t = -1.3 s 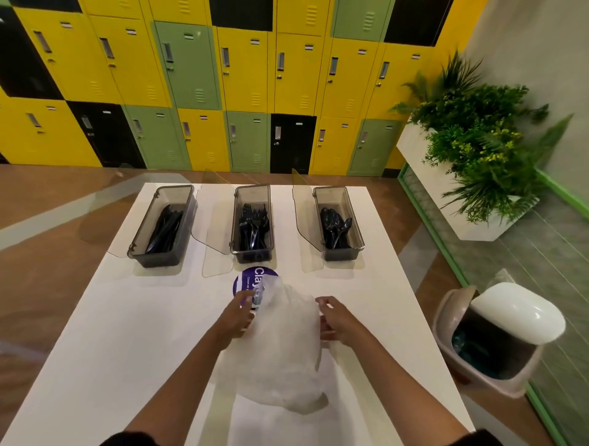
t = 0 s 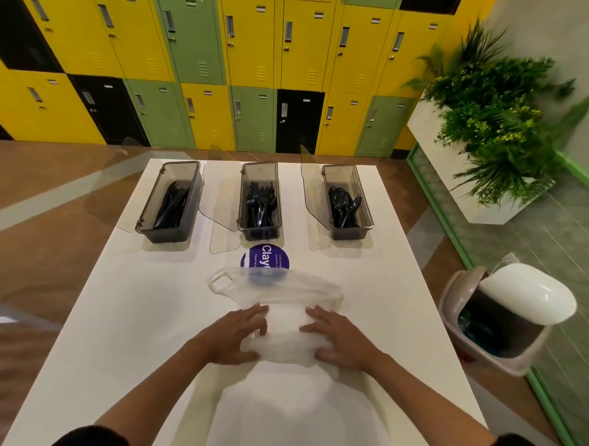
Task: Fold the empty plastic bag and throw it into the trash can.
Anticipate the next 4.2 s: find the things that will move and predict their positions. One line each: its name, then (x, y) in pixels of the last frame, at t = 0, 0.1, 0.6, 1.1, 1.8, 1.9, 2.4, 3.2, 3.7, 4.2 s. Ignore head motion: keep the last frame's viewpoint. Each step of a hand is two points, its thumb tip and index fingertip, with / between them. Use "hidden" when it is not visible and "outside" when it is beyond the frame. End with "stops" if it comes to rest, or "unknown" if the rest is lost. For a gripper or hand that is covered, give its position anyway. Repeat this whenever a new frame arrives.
translucent white plastic bag: (281, 313) (282, 308) (279, 306) (278, 308) (296, 235) (301, 254) (302, 301) (287, 303) (285, 315) (287, 311)
left hand: (262, 358)/(266, 330) (262, 331)/(263, 315) (247, 282)/(235, 295) (250, 267)/(237, 276) (280, 256)/(289, 262) (283, 266)/(291, 279) (299, 334)/(297, 294) (272, 289)/(271, 306) (276, 313)/(272, 296) (276, 314)/(268, 290)
right hand: (310, 354)/(302, 324) (311, 330)/(309, 315) (321, 302)/(326, 313) (281, 300)/(290, 289) (307, 267)/(308, 256) (308, 280)/(309, 275) (301, 299)/(314, 309) (298, 298)/(312, 312) (286, 294)/(301, 314) (292, 313)/(305, 315)

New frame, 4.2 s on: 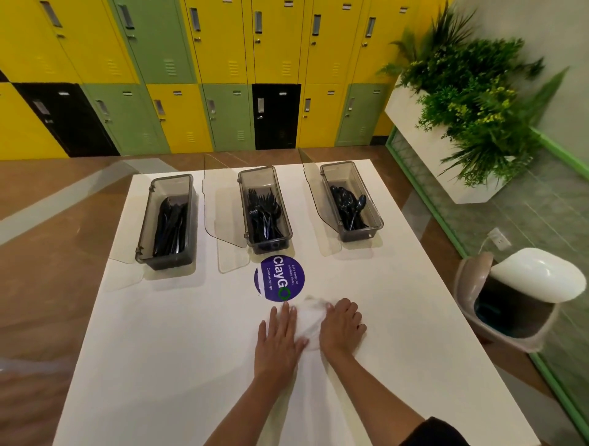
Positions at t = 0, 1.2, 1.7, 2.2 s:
translucent white plastic bag: (311, 324) (494, 299) (470, 309) (474, 313)
left hand: (302, 329)/(288, 305) (480, 288)/(472, 283) (486, 293)/(475, 277) (479, 294)/(471, 281)
right hand: (315, 324)/(329, 324) (518, 292)/(512, 291) (487, 300)/(485, 306) (491, 307)/(490, 311)

